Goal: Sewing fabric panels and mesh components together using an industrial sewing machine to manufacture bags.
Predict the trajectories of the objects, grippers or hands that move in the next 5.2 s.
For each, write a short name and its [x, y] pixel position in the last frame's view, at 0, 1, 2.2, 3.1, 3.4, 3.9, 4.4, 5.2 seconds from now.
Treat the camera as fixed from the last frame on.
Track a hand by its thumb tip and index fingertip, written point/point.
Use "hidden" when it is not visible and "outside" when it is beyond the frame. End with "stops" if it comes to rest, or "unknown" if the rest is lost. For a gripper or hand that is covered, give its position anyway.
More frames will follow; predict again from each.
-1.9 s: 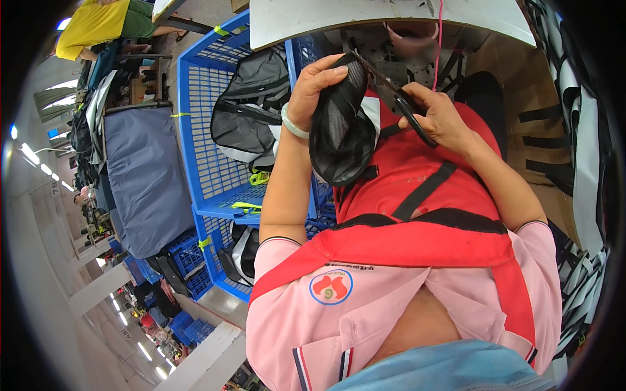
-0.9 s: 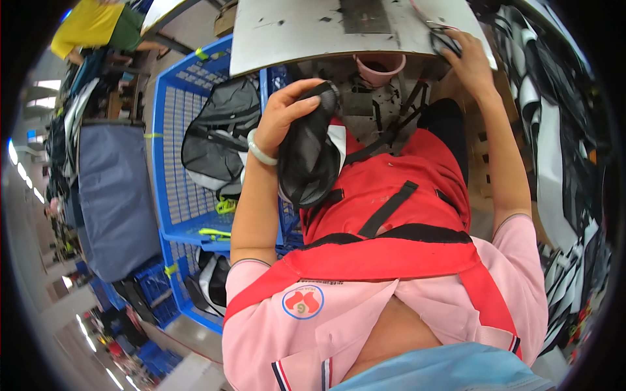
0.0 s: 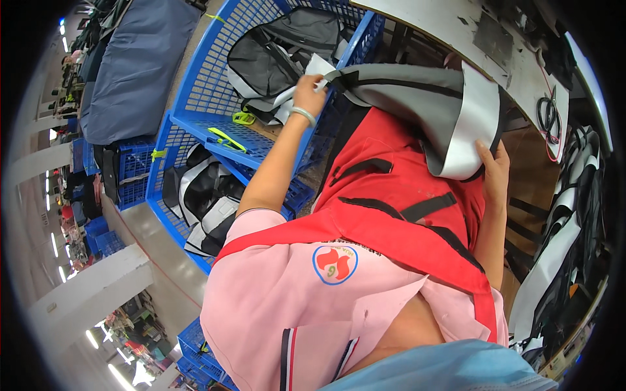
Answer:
black, grey and white mesh bag panel: [430, 108] [520, 234] [525, 136] [513, 108] [517, 101] [513, 101] [526, 154] [494, 163]
black, grey and white mesh bag panel: [279, 59] [536, 104] [484, 68] [450, 47] [454, 45] [444, 49] [461, 100] [414, 115]
left hand: [326, 90]/[322, 79] [500, 211]/[503, 203] [514, 66]/[518, 65] [497, 31]/[499, 26] [505, 26]/[503, 24] [504, 22]/[507, 23] [450, 78]/[430, 63] [359, 42]/[373, 34]
right hand: [480, 143]/[479, 130] [509, 194]/[511, 177] [542, 92]/[528, 85] [528, 53]/[516, 53] [533, 46]/[521, 33] [533, 47]/[525, 45] [539, 140]/[543, 132] [465, 185]/[466, 179]

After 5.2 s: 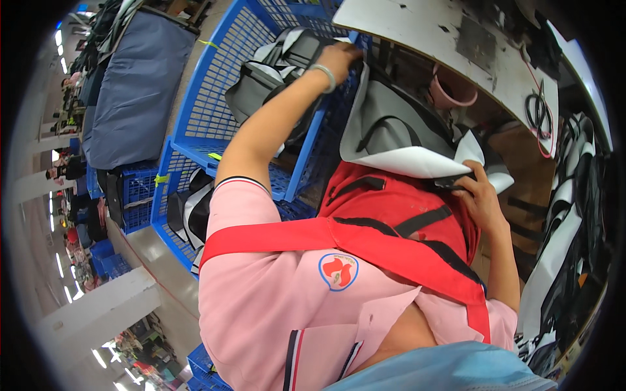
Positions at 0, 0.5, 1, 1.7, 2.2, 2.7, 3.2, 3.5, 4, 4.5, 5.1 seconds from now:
black, grey and white mesh bag panel: [486, 168] [487, 169] [479, 170] [472, 162] hidden hidden hidden hidden hidden hidden hidden
black, grey and white mesh bag panel: [401, 132] [400, 127] [369, 115] [414, 106] [467, 158] [504, 201] [518, 210] [510, 176] [508, 136] [495, 119] [504, 117]
black, grey and white mesh bag panel: [274, 93] [274, 93] [276, 118] [286, 106] [360, 84] [378, 92] [394, 135] [401, 115] [420, 80] [418, 68] [422, 64]
left hand: [346, 61]/[359, 52] [337, 85]/[333, 79] [277, 67]/[271, 69] [297, 101]/[297, 90] [440, 172]/[443, 160] [475, 141]/[478, 129] [491, 139]/[485, 133] [486, 91]/[480, 90] [491, 47]/[485, 42] [487, 37]/[482, 31] [486, 29]/[483, 30]
right hand: [459, 194]/[460, 188] [472, 183]/[474, 179] [394, 226]/[382, 217] [429, 169]/[430, 161] [485, 196]/[492, 177] [496, 178]/[509, 171] [532, 168]/[527, 169] [523, 120]/[527, 133] [528, 72]/[522, 79] [523, 62]/[512, 57] [524, 52]/[517, 61]

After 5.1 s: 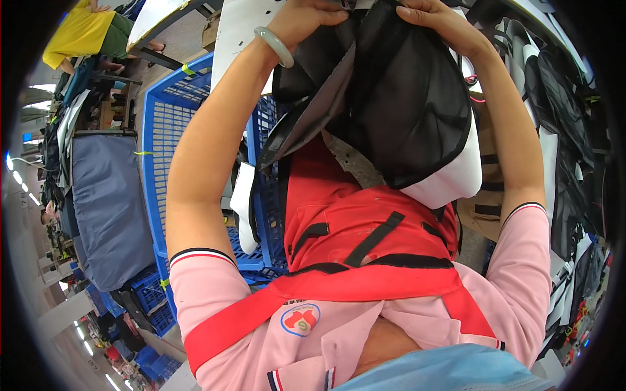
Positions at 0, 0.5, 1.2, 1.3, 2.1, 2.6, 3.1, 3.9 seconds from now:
black, grey and white mesh bag panel: hidden hidden hidden hidden hidden [553, 180] [552, 196] [566, 208]
black, grey and white mesh bag panel: [411, 98] [413, 100] [411, 98] [412, 101] [528, 148] [559, 170] [558, 179] [568, 196]
black, grey and white mesh bag panel: [308, 93] [306, 87] [309, 86] [307, 88] [312, 138] [311, 142] [319, 140] [318, 141]
left hand: [344, 14]/[345, 16] [343, 9]/[343, 8] [348, 9]/[347, 8] [332, 1]/outside [343, 169]/[343, 163] [360, 180]/[360, 175] stops

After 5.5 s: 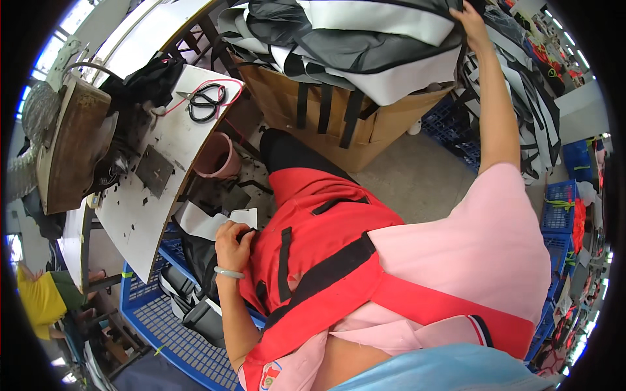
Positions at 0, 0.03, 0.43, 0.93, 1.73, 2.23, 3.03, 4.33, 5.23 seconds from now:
black, grey and white mesh bag panel: [381, 34] [379, 31] [366, 24] [357, 32] [355, 35] [337, 53] stops
black, grey and white mesh bag panel: [381, 24] [379, 22] [364, 17] [357, 23] [354, 27] [314, 44] stops
black, grey and white mesh bag panel: [203, 239] [203, 240] [204, 246] [203, 242] [206, 242] [203, 243] [220, 239] [238, 212] [225, 213]
black, grey and white mesh bag panel: hidden hidden hidden [204, 319] [204, 319] [204, 319] [204, 319] [200, 335] [188, 318]
left hand: [250, 235]/[246, 232] [251, 234]/[246, 231] [253, 236]/[249, 235] [253, 236]/[249, 234] [256, 236]/[252, 235] [257, 231]/[252, 230] [218, 279]/[208, 277] [212, 241]/[213, 240] [182, 239]/[191, 233]
right hand: [453, 15]/[451, 7] [451, 5]/outside [440, 18]/[443, 17] [393, 19]/[390, 7] [389, 62]/[388, 54] outside [245, 198]/[241, 196] [226, 226]/[222, 207] [201, 215]/[199, 206]

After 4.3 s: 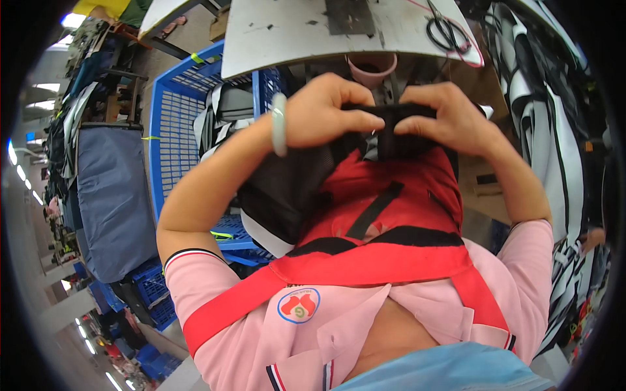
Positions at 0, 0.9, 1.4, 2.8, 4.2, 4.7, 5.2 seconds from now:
black, grey and white mesh bag panel: [421, 137] [405, 121] [415, 80] [405, 60] [413, 116] [393, 121] [385, 118]
black, grey and white mesh bag panel: [279, 191] [284, 160] [285, 105] [291, 80] [310, 167] [304, 123] [303, 121]
left hand: [377, 126]/[372, 125] [350, 89]/[359, 94] [346, 22]/[354, 23] [334, 0]/[342, 2] [384, 99]/[384, 101] [264, 146]/[265, 125] [312, 126]/[310, 121]
right hand: [401, 132]/[409, 115] [388, 96]/[388, 87] [384, 33]/[389, 36] [366, 0]/outside [335, 150]/[329, 133] [384, 154]/[387, 140] [353, 148]/[351, 140]

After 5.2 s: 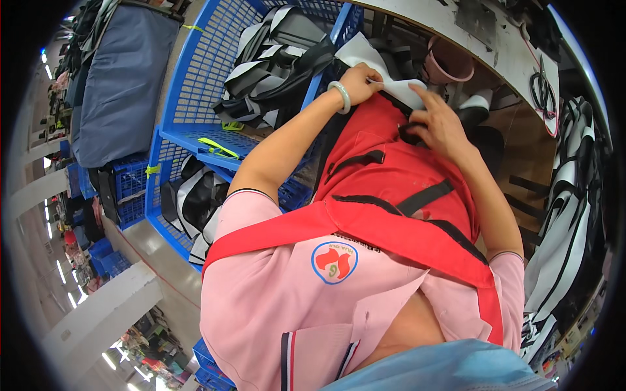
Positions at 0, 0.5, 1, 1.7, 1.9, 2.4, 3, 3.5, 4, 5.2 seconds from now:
black, grey and white mesh bag panel: [460, 122] [441, 116] [461, 130] hidden hidden hidden hidden hidden hidden hidden
black, grey and white mesh bag panel: [386, 78] [387, 70] [440, 85] [510, 152] [500, 141] [514, 122] [518, 94] [513, 91] [512, 89] [513, 94]
grey and white bag panel with black strap: [274, 83] [266, 83] [290, 95] [462, 148] [431, 133] [477, 99] [468, 45] [457, 37] [454, 37] [439, 45]
left hand: [381, 87]/[379, 82] [334, 58]/[337, 47] [380, 67]/[357, 83] [486, 113]/[490, 102] [465, 91]/[472, 83] [489, 52]/[488, 52] [487, 15]/[483, 12] [482, 9]/[480, 8] [481, 6]/[479, 4] outside
right hand: [416, 130]/[418, 122] [409, 117]/[411, 107] [494, 121]/[497, 113] [521, 163]/[528, 149] [515, 150]/[520, 135] [527, 103]/[532, 98] [525, 52]/[530, 59] [519, 44]/[520, 51] [519, 41]/[516, 42] [528, 36]/[526, 40]

